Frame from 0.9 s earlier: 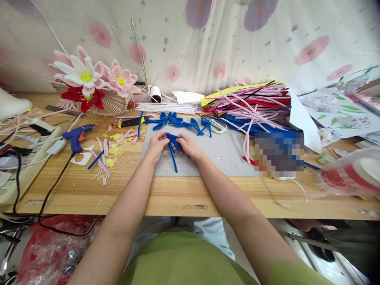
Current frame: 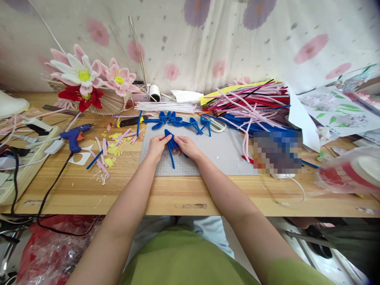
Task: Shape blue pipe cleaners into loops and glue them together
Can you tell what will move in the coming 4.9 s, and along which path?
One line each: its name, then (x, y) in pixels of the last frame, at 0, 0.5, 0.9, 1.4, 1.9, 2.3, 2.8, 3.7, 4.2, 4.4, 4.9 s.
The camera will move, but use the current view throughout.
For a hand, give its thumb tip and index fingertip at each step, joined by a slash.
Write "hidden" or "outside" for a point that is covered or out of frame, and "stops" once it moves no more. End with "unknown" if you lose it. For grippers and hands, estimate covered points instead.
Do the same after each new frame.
blue pipe cleaner petal: (170, 141) (168, 140) (170, 139) (169, 141) (169, 138) (170, 137) (177, 145) (177, 141) (180, 140) (179, 140) (178, 137)
left hand: (174, 134)/(173, 137) (170, 132)/(172, 132) (172, 134)/(175, 132) (171, 132)/(173, 132) (169, 131)/(170, 130) (170, 130)/(173, 131) (179, 137)/(181, 140) (179, 141)/(181, 142) (179, 139)/(183, 142) (179, 143)/(181, 144) (179, 140)/(180, 142)
right hand: (171, 137)/(173, 145) (170, 139)/(172, 141) (170, 138)/(172, 143) (172, 148)/(170, 146) (168, 144)/(170, 144) (166, 146)/(169, 150) (176, 134)/(177, 140) (177, 135)/(177, 137) (179, 133)/(183, 137) stops

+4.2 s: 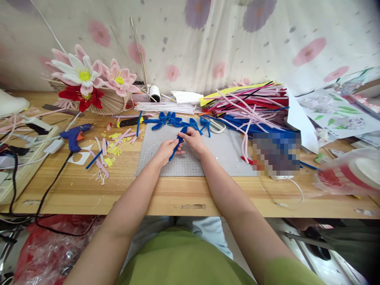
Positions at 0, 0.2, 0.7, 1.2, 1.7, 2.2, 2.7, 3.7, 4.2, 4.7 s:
blue pipe cleaner petal: (180, 140) (178, 141) (177, 138) (178, 136) (166, 130) (167, 129) (170, 131) (180, 135) stops
left hand: (179, 140)/(182, 142) (178, 144)/(181, 144) (178, 141)/(180, 142) (178, 140)/(180, 142) (170, 133)/(171, 133) (170, 132)/(170, 132) (174, 133)/(174, 137) (180, 140)/(179, 145) stops
right hand: (178, 133)/(182, 138) (177, 135)/(180, 140) (176, 135)/(183, 140) (175, 135)/(177, 140) (172, 137)/(176, 137) (166, 148)/(167, 145) (177, 134)/(176, 138) (177, 141)/(179, 141) (179, 132)/(179, 134) (176, 134)/(179, 137)

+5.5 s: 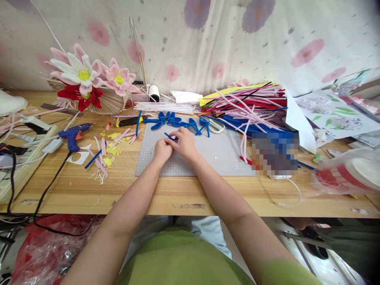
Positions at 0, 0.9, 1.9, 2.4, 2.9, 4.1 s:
blue pipe cleaner petal: (176, 138) (172, 130) (175, 131) (182, 134) (179, 137) (178, 134)
left hand: (176, 142)/(175, 145) (170, 136)/(172, 135) (172, 138)/(174, 138) (180, 142)/(179, 145) (179, 142)/(176, 145) (178, 140)/(176, 143)
right hand: (169, 137)/(171, 136) (176, 135)/(180, 137) (180, 130)/(179, 132) (176, 132)/(179, 140) (182, 127)/(182, 135) (172, 134)/(173, 139)

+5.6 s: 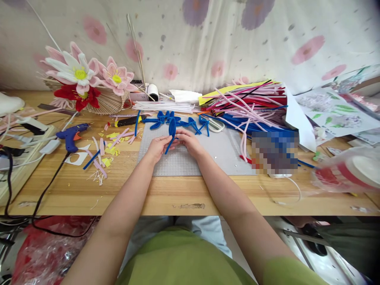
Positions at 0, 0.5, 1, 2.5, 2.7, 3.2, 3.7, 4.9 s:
left hand: (174, 137)/(176, 138) (175, 138)/(173, 136) (175, 140)/(165, 131) (172, 139)/(173, 138) (169, 138)/(170, 136) (173, 141)/(172, 137) (173, 142)/(173, 129) (174, 140)/(166, 130)

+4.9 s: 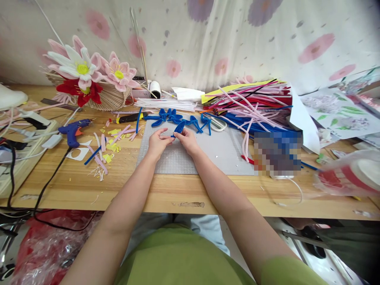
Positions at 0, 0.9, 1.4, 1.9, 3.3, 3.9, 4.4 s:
left hand: (175, 138)/(168, 128) (171, 135)/(174, 136) (177, 138)/(174, 132) (178, 143)/(177, 144) (179, 139)/(177, 141) (179, 137)/(177, 143) (176, 131)/(176, 139)

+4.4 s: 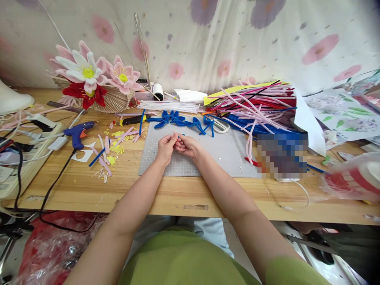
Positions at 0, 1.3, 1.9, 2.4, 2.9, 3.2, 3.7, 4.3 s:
left hand: (179, 133)/(179, 141) (184, 137)/(183, 141) (181, 140)/(182, 145) stops
right hand: (173, 130)/(180, 141) (178, 130)/(178, 134) (177, 134)/(178, 136) (178, 133)/(176, 135) (177, 135)/(179, 139) (179, 133)/(179, 138) stops

